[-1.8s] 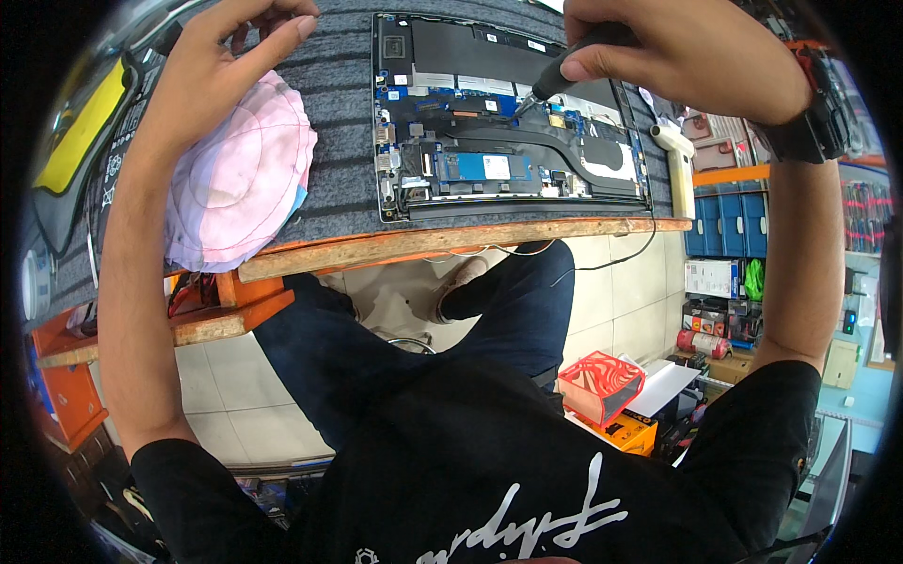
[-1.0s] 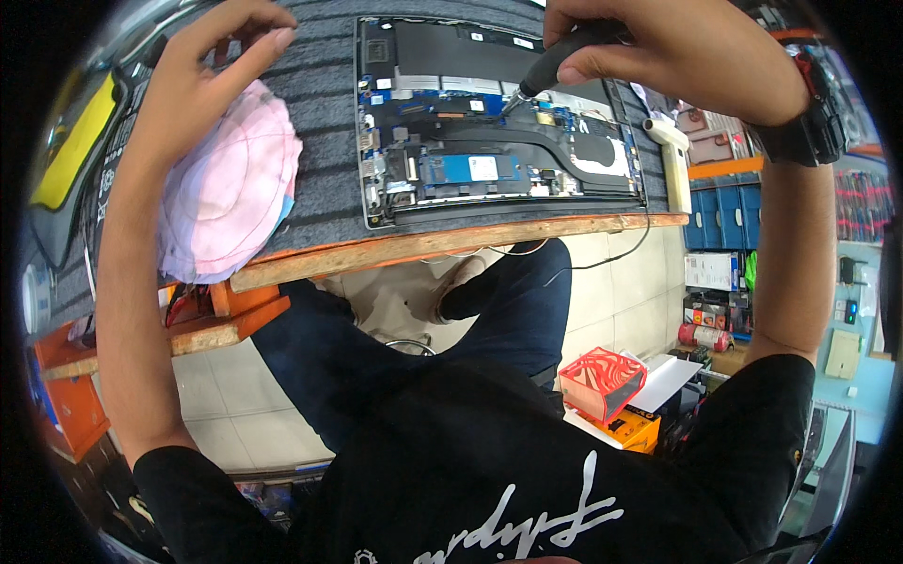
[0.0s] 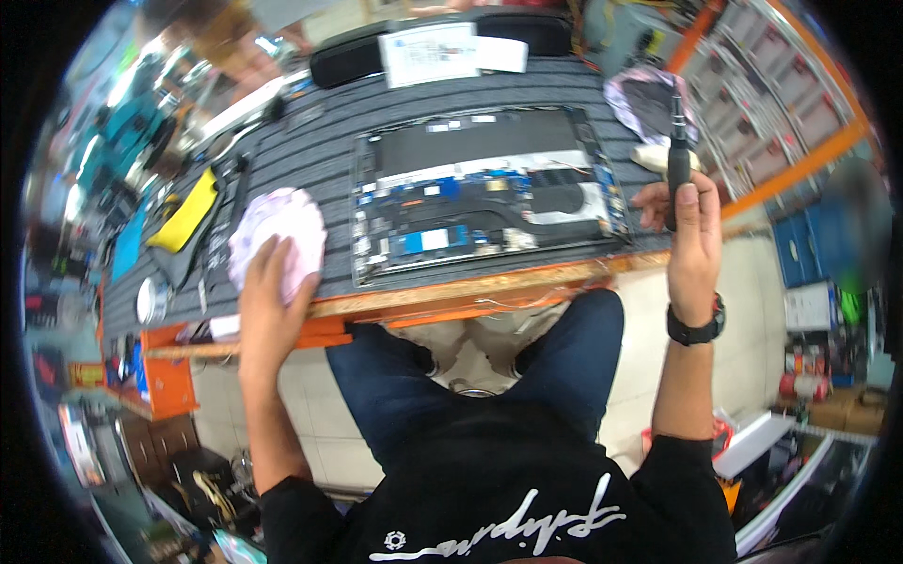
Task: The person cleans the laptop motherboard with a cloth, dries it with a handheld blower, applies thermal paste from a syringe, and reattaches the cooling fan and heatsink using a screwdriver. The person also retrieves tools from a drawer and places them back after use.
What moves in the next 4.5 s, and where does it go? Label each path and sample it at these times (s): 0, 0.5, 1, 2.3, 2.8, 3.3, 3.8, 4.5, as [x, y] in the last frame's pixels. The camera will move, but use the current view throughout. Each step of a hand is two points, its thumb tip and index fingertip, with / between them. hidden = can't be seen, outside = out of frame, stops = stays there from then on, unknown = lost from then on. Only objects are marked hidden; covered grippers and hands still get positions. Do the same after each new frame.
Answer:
black-handled screwdriver: [679, 158] [314, 146] [292, 174] stops
black laptop cooling fan: hidden [132, 313] [132, 313] [127, 280] [470, 357] [587, 209] [571, 207] [572, 208]
left hand: [310, 278]/[286, 244] [303, 273]/[294, 261] [147, 315]/[146, 312] [117, 291]/[106, 264] [477, 365]/[501, 282] [366, 110]/[367, 74] [284, 154]/[290, 124] [290, 164]/[288, 133]
right hand: [683, 188]/[668, 172] [327, 148]/[351, 134] [296, 155]/[308, 131] [408, 254]/[401, 186] [503, 404]/[499, 376] [605, 243]/[601, 194] [592, 237]/[576, 193] [591, 242]/[575, 194]

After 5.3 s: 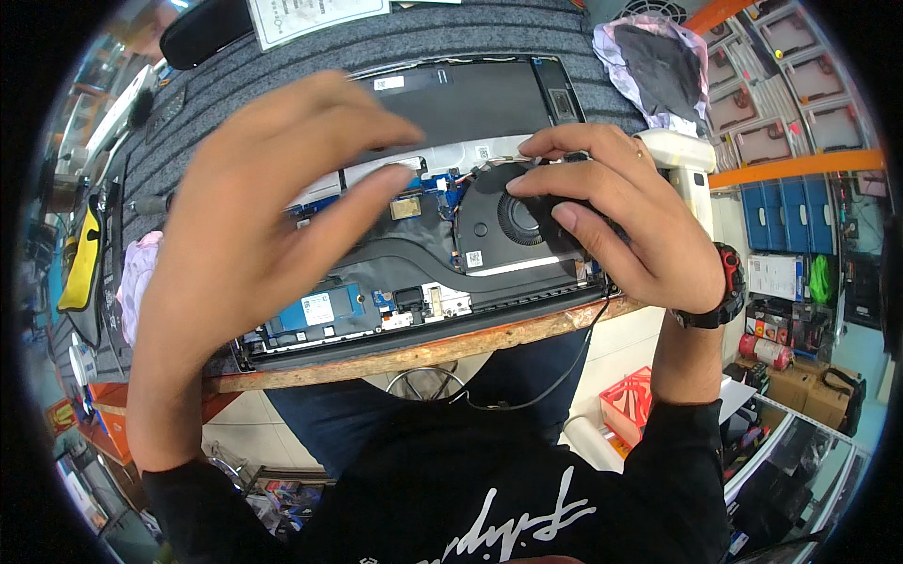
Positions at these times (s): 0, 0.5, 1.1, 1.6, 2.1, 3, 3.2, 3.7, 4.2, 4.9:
black-handled screwdriver: [151, 204] [151, 204] [151, 204] [151, 204] [151, 204] [151, 204] [151, 204] [151, 204] [151, 204] [111, 175]
left hand: [375, 188]/[396, 138] [433, 171]/[439, 142] [504, 114]/[529, 92] [331, 218]/[356, 130] [434, 384]/[454, 319] [423, 391]/[444, 323] [421, 393]/[439, 326] [93, 239]/[88, 176] [76, 184]/[71, 168] [71, 188]/[70, 174]
right hand: [578, 210]/[535, 187] [595, 189]/[542, 161] [587, 164]/[579, 113] [549, 184]/[564, 166] [532, 215]/[511, 188] [561, 240]/[518, 214] [574, 256]/[505, 239] [614, 263]/[524, 204] [164, 209]/[150, 186] [108, 170]/[130, 133]

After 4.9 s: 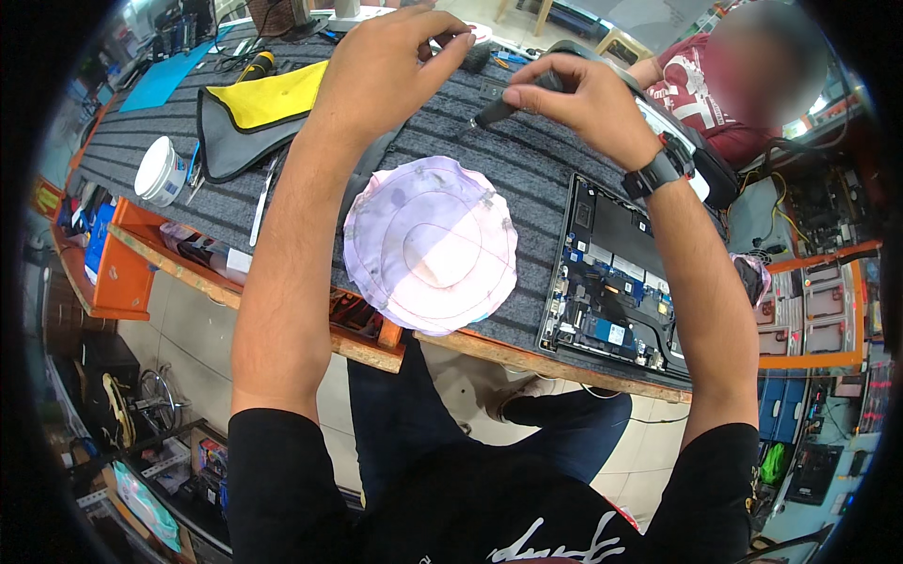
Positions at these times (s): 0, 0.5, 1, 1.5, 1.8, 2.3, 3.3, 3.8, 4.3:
black-handled screwdriver: [514, 102] [532, 46] [531, 54] [596, 92] [674, 182] [721, 243] [766, 387] [781, 359] [767, 316]
tiny screw: hidden hidden hidden [520, 117] hidden hidden [726, 365] [718, 344] [725, 325]
left hand: [468, 47]/[459, 31] [469, 50]/[459, 34] [467, 55]/[459, 38] [511, 128]/[504, 108] [530, 191]/[528, 179] [548, 169]/[552, 155] [720, 361]/[714, 349] [730, 381]/[731, 338] [673, 411]/[685, 356]
right hand: [514, 94]/[523, 90] [537, 30]/[560, 37] [538, 36]/[560, 41] [612, 70]/[618, 62] [697, 169]/[692, 161] [752, 254]/[743, 229] [773, 405]/[804, 367] [782, 370]/[812, 352] [749, 324]/[796, 302]

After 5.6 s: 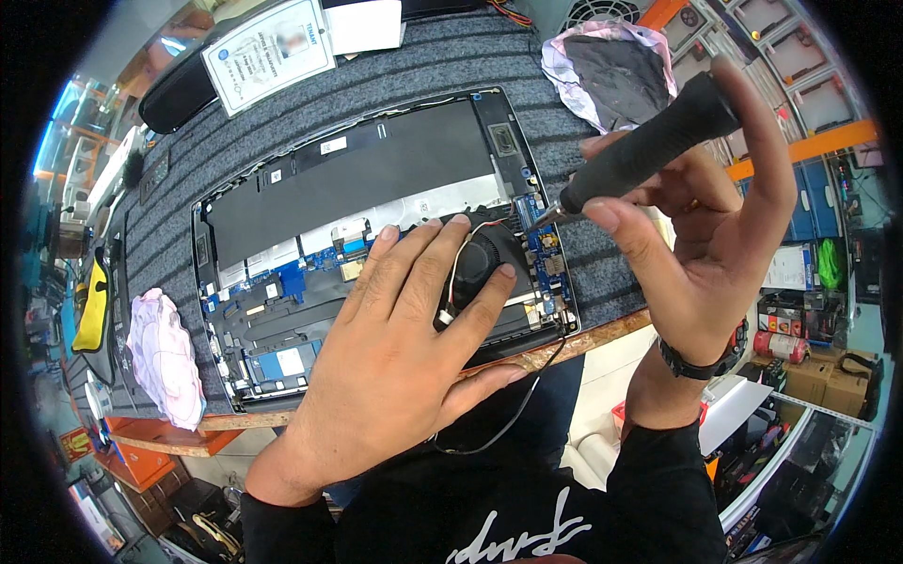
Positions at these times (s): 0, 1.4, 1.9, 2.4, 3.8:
black-handled screwdriver: [638, 157] [607, 180] [606, 158] [608, 146] [592, 151]
left hand: [504, 376]/[504, 275] [115, 262]/[97, 224] [148, 189]/[148, 177] [149, 208]/[150, 195] [185, 253]/[186, 235]
right hand: [590, 206]/[730, 53] [548, 214]/[642, 77] [578, 186]/[643, 64] [587, 187]/[650, 71] [552, 195]/[640, 61]

